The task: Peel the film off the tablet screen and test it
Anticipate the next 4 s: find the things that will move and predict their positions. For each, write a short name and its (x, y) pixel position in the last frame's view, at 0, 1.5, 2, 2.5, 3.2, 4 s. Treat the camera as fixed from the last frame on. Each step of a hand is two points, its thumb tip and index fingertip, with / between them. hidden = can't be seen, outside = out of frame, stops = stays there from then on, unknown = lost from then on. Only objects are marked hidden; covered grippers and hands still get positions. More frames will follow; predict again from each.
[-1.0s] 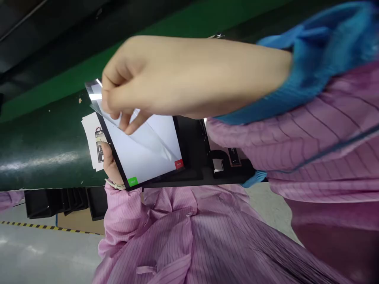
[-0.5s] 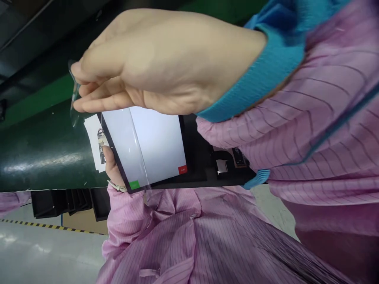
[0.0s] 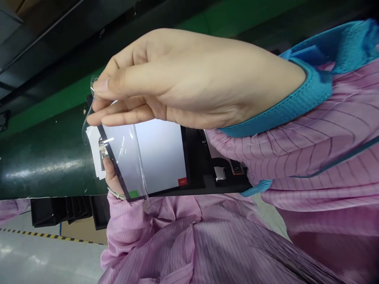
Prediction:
tablet screen panel: (145, 154) (147, 134) (147, 133) (145, 136) (139, 144) (154, 145)
clear protective film: (118, 146) hidden hidden (142, 132) (136, 140) hidden
left hand: (102, 155)/(116, 136) (107, 152)/(121, 141) (106, 155)/(118, 142) (105, 155)/(119, 142) (105, 151)/(121, 137) (106, 164)/(117, 155)

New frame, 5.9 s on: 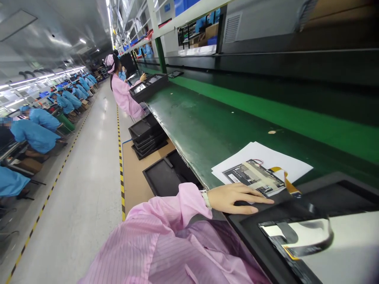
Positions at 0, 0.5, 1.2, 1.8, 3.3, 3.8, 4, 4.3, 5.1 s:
tablet screen panel: hidden outside outside outside (227, 153) (289, 131) (324, 118) (371, 101) (371, 101)
orange flex cable: (287, 181) (287, 181) (295, 182) (297, 185) (297, 156) stops
left hand: (259, 212)/(270, 203) (258, 200)/(273, 194) (305, 176)/(290, 181) (309, 181)/(291, 186) (356, 179)/(344, 192) unknown

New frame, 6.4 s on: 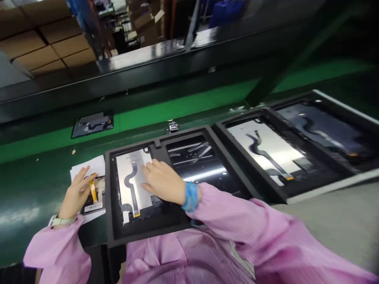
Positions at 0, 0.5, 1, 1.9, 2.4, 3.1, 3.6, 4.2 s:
orange flex cable: (94, 189) hidden hidden (117, 181) (121, 184) (123, 185) (124, 184) hidden
right hand: (142, 186)/(146, 176) (119, 171)/(123, 172) (122, 181)/(123, 187) (124, 186)/(130, 190) (124, 184)/(126, 187) stops

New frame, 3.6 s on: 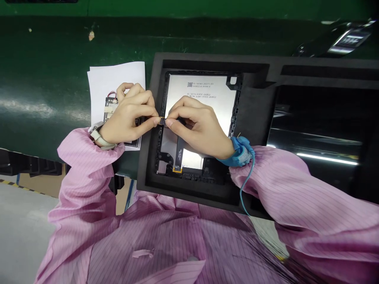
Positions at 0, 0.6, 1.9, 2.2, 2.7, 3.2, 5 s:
tablet screen panel: (198, 126) (198, 126) (198, 126) (198, 126) (198, 126) (200, 132) (153, 122)
orange flex cable: (160, 120) hidden (130, 106) (130, 106) (130, 106) (130, 106) hidden
left hand: (165, 119)/(151, 126) (166, 122)/(154, 123) (130, 143)/(135, 127) (126, 143)/(134, 127) (125, 150)/(134, 139) (163, 170)/(161, 148) (75, 125)/(104, 97)
right hand: (165, 122)/(166, 128) (165, 122)/(166, 127) (231, 177)/(233, 150) (222, 175)/(226, 147) (221, 179)/(224, 151) (231, 173)/(225, 140) (120, 232)/(130, 140)

